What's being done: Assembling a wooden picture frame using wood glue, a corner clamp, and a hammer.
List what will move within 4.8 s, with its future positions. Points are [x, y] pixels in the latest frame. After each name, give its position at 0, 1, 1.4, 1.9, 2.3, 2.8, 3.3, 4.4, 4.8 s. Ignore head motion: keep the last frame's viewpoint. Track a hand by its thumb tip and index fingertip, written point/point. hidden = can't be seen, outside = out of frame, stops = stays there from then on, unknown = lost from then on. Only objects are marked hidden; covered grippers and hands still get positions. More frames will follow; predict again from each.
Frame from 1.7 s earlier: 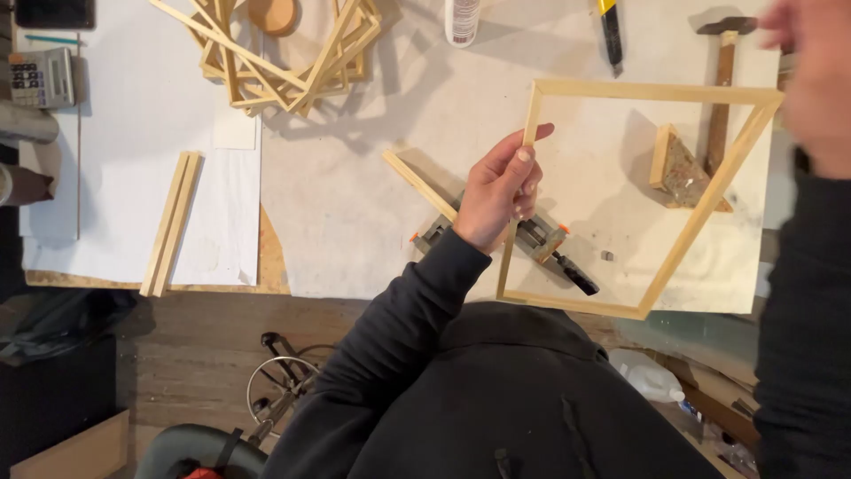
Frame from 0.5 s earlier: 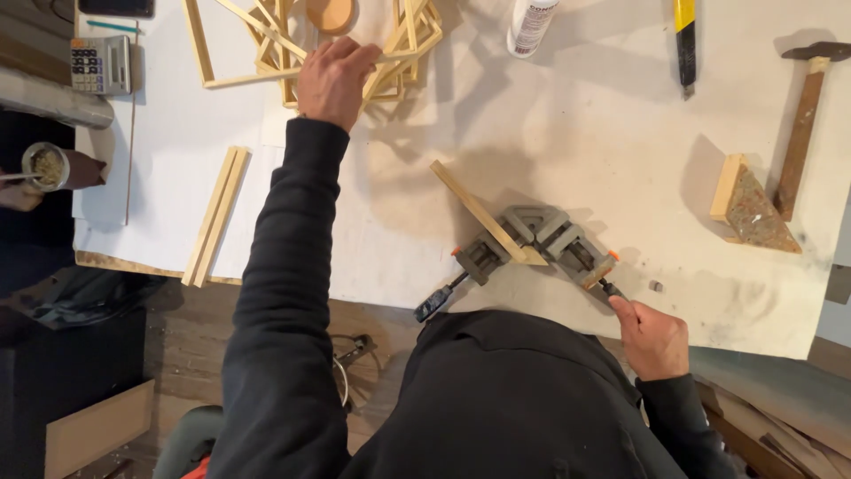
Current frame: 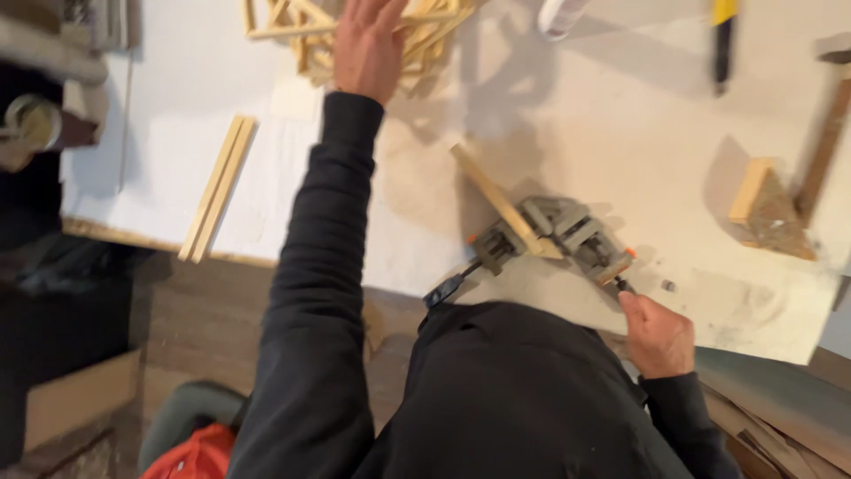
assembled wooden frame: [339, 11] hidden hidden [372, 16] stops
L-shaped wooden frame half: [211, 188] [265, 204] [314, 279] [532, 353] [531, 360] stops
L-shaped wooden frame half: [225, 189] [277, 204] [329, 274] [551, 341] [550, 347] stops
gray metal corner clamp: [555, 233] [560, 278] stops
left hand: [404, 38]/[411, 7] [278, 241]/[254, 220] [333, 315]/[303, 290] [519, 317]/[484, 275] [509, 315]/[500, 271] [507, 319]/[499, 276] [510, 317]/[500, 273] stops
right hand: [624, 294]/[634, 316] [597, 330]/[593, 338] [585, 307]/[594, 327] [532, 267]/[523, 234] [535, 277]/[516, 248] [530, 282]/[514, 253] [532, 281]/[516, 250] stops

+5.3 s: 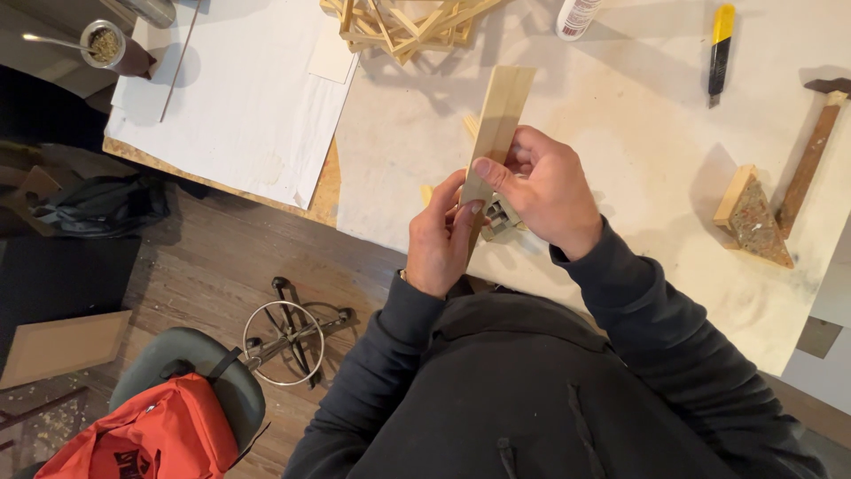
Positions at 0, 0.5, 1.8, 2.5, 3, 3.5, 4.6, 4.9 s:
L-shaped wooden frame half: [475, 180] [445, 229] [356, 246] [395, 181] [403, 186] stops
L-shaped wooden frame half: [485, 186] [451, 236] [358, 257] [393, 193] [401, 197] stops
white glue bottle: [578, 16] [578, 16] [620, 32] [841, 217] [795, 193] [775, 188] [764, 180] [765, 181]
left hand: [474, 205]/[470, 170] [484, 216]/[465, 186] [430, 218]/[427, 219] [498, 177]/[478, 194] [508, 179]/[487, 196] stops
right hand: [479, 165]/[483, 145] [472, 189]/[476, 158] [624, 57]/[642, 30] outside [841, 226]/outside [810, 206]/[811, 134] [785, 208]/[778, 135] [788, 208]/[775, 133]

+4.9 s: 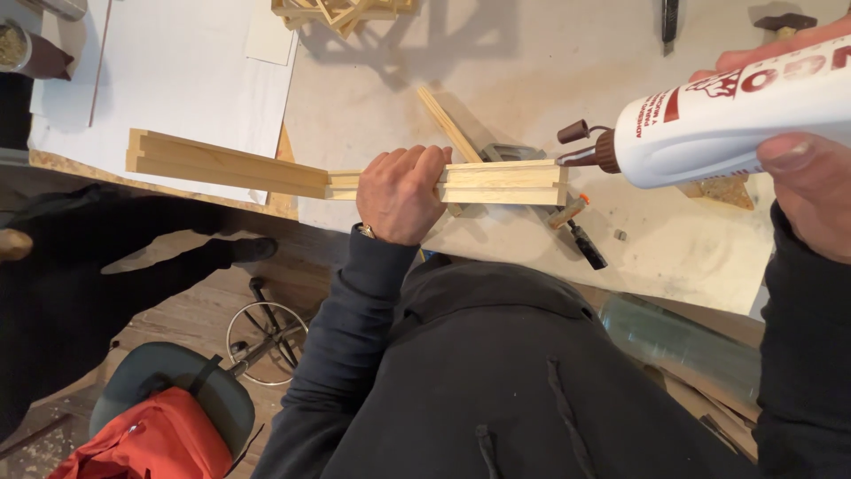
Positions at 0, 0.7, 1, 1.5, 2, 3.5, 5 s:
white glue bottle: [725, 122] [724, 122] [729, 124] [724, 125] [716, 155] [710, 160] [701, 127]
left hand: [450, 154]/[430, 175] [450, 157]/[432, 175] [448, 157]/[434, 173] [445, 155]/[427, 175] [446, 157]/[428, 173] [443, 160]/[426, 177] [435, 168]/[428, 170]
right hand: [751, 151]/[730, 64] [752, 153]/[739, 69] [755, 152]/[738, 69] [752, 159]/[734, 84] [746, 178]/[726, 106] [729, 186]/[710, 107] [714, 160]/[720, 62]

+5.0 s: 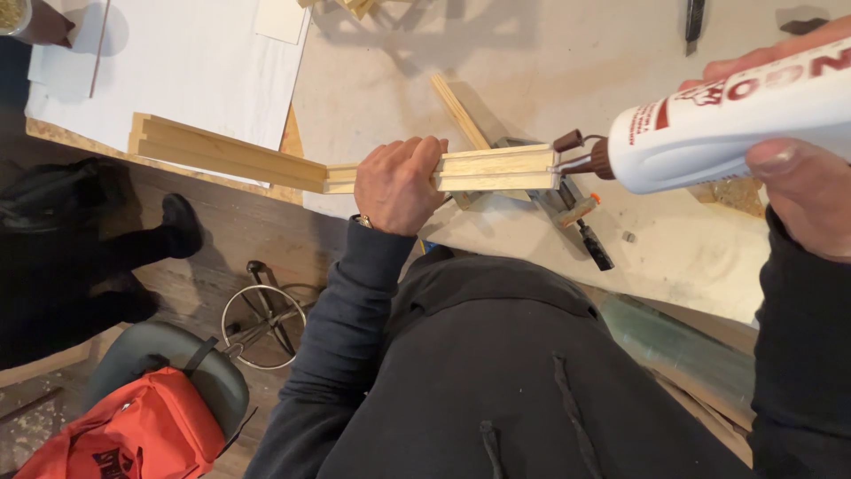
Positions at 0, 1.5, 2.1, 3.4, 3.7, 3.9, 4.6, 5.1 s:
L-shaped wooden frame half: [335, 174] [357, 183] [357, 192] [478, 129] [487, 115] [481, 119] [410, 201] [363, 224]
L-shaped wooden frame half: [335, 188] [358, 194] [359, 203] [476, 140] [484, 128] [479, 132] [408, 213] [359, 233]
white glue bottle: [725, 124] [650, 81] stops
left hand: [442, 155]/[435, 156] [453, 162]/[443, 160] [463, 175]/[452, 161] unknown
right hand: [736, 159]/[749, 57] [584, 147]/[581, 127] [463, 171]/[462, 140] [546, 165]/[564, 130] [550, 163]/[561, 135] [546, 166]/[557, 140] [536, 211]/[546, 175] [537, 233]/[544, 207]

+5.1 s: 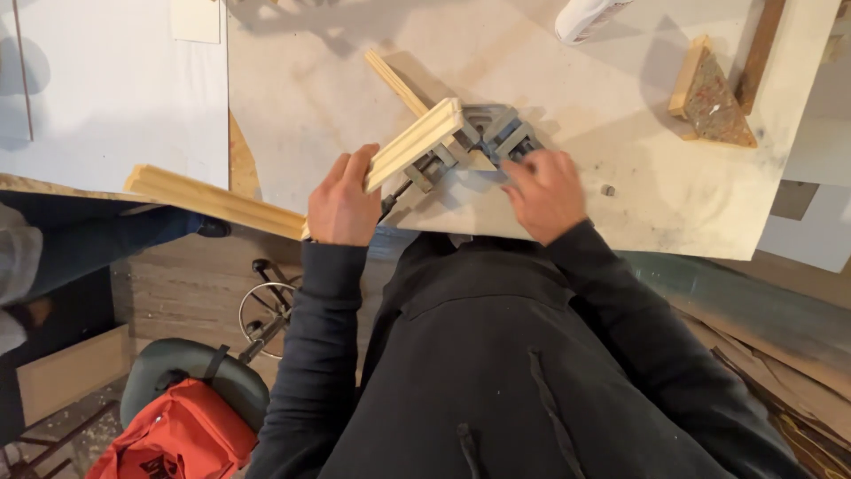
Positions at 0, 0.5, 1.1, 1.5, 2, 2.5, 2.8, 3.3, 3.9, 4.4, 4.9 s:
L-shaped wooden frame half: [308, 222] [309, 251] [298, 265] [231, 258] [231, 185] [294, 122] [306, 126] stops
L-shaped wooden frame half: [306, 233] [309, 263] [304, 274] [245, 268] [238, 196] [286, 130] [298, 133] [297, 133] [296, 140] stops
gray metal corner clamp: [481, 137] [473, 135] [482, 143] [483, 140] [463, 129] [465, 119] stops
short wooden strip: [415, 104] [415, 104] [413, 100] [420, 121] [381, 143] [422, 154] [422, 154] [422, 154] [417, 153] stops
left hand: [374, 175]/[375, 142] [365, 196]/[363, 175] [355, 210]/[349, 184] [302, 205]/[296, 185] [330, 161]/[326, 142] [402, 153]/[365, 123] [412, 155]/[376, 132] [393, 158]/[372, 134] [362, 153]/[365, 145] [352, 161]/[359, 145] [351, 149]/[351, 149]
right hand: [506, 190]/[507, 160] [482, 198]/[489, 187] [435, 135]/[437, 102] [437, 155]/[444, 121] [426, 167]/[431, 140] [458, 197]/[483, 166] [465, 216]/[486, 193] [474, 182]/[491, 156] [478, 167]/[480, 150] stops

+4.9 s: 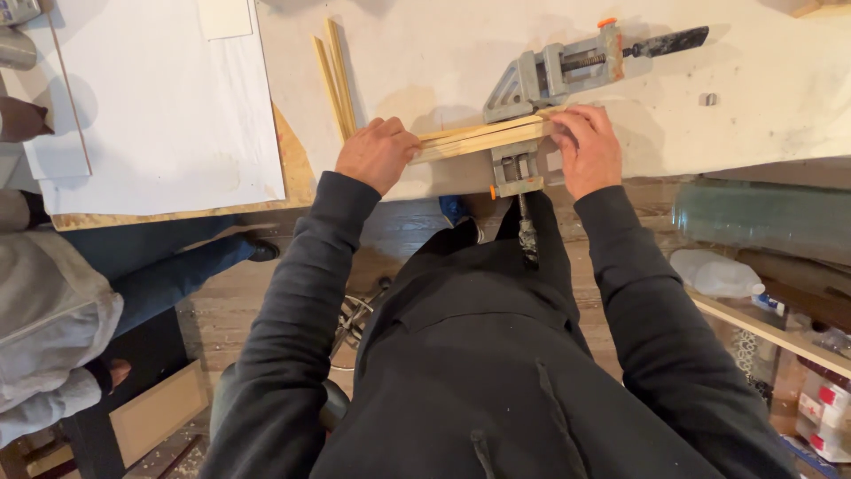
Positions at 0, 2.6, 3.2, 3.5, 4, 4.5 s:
L-shaped wooden frame half: [362, 140] [530, 18] outside outside [569, 18] [514, 23]
L-shaped wooden frame half: [354, 157] [416, 144] [374, 141] [372, 120] [380, 83] [360, 116]
short wooden strip: [479, 142] [477, 142] [489, 126] [482, 107] [489, 93] [456, 123]
left hand: [413, 150]/[413, 151] [482, 2]/[476, 2] [448, 138]/[471, 103] [492, 138]/[487, 87] [497, 115]/[500, 68] [398, 132]/[359, 101]
right hand: [562, 139]/[556, 118] [566, 231]/[569, 243] [578, 75]/[584, 65] outside outside outside

